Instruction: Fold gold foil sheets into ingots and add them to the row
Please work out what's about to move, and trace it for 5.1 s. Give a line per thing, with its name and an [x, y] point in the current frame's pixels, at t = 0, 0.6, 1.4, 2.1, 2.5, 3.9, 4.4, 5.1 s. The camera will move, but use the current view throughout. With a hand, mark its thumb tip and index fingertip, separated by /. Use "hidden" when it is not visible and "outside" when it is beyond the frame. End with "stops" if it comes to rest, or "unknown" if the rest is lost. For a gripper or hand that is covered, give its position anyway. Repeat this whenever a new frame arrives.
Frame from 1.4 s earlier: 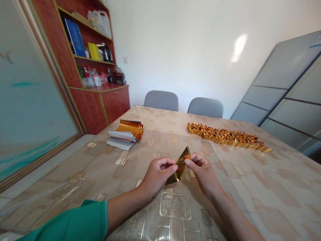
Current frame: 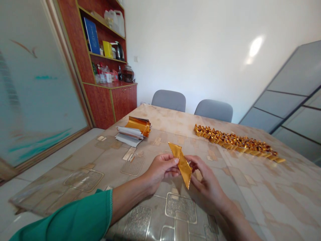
folded gold foil sheet: [182, 165] [183, 168] [182, 160] [182, 162] [181, 162] [185, 172] [188, 166] [189, 169]
left hand: [182, 160]/[178, 163] [184, 166]/[181, 165] [187, 167]/[183, 166] [188, 170]/[182, 171] [187, 168]/[182, 170] [189, 175]/[182, 175] [190, 173]/[184, 176] [186, 172]/[190, 176]
right hand: [189, 172]/[185, 159] [190, 178]/[183, 175] [188, 164]/[191, 169] [187, 167]/[189, 172] [187, 167]/[188, 170] [186, 168]/[190, 174] [190, 163]/[192, 171] [191, 162]/[191, 171]

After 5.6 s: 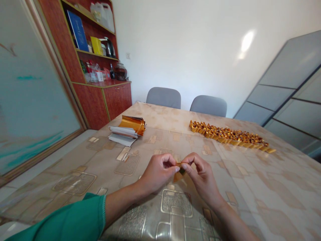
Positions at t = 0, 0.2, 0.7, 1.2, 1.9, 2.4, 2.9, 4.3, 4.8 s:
folded gold foil sheet: [180, 171] [180, 172] [182, 176] [176, 165] [176, 165] [177, 159] [177, 157] [181, 162] [180, 163]
left hand: [180, 168]/[177, 170] [179, 168]/[177, 170] [183, 170]/[178, 173] [175, 161]/[170, 160] [179, 165]/[170, 164] [179, 162]/[173, 162] [176, 158]/[172, 160] [180, 164]/[180, 167] [181, 163]/[179, 168]
right hand: [182, 163]/[183, 169] [183, 162]/[184, 168] [179, 165]/[180, 171] [186, 165]/[179, 155] [179, 178]/[175, 176] [180, 163]/[182, 170] [181, 164]/[181, 164] [184, 163]/[186, 170] [179, 167]/[181, 172]

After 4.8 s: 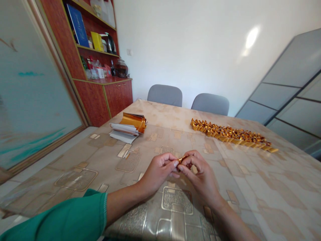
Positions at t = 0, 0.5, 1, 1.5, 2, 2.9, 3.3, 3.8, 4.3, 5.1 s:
folded gold foil sheet: [181, 161] [182, 165] [179, 158] [179, 159] [177, 159] [181, 162] [182, 168] [181, 160] [182, 163] [179, 164]
left hand: [183, 161]/[180, 166] [182, 162]/[179, 166] [179, 158]/[175, 160] [180, 161]/[176, 162] [179, 160]/[176, 162] [181, 163]/[177, 166] [183, 165]/[177, 167] [181, 161]/[176, 162] [180, 159]/[180, 163] [178, 161]/[177, 163]

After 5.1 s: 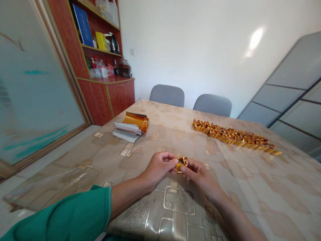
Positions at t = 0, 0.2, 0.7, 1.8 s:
folded gold foil sheet: [181, 164] [181, 163] [188, 159] [188, 162]
right hand: [181, 166]/[180, 171] [181, 166]/[182, 172] [186, 163]/[187, 163] [185, 165]/[185, 166]

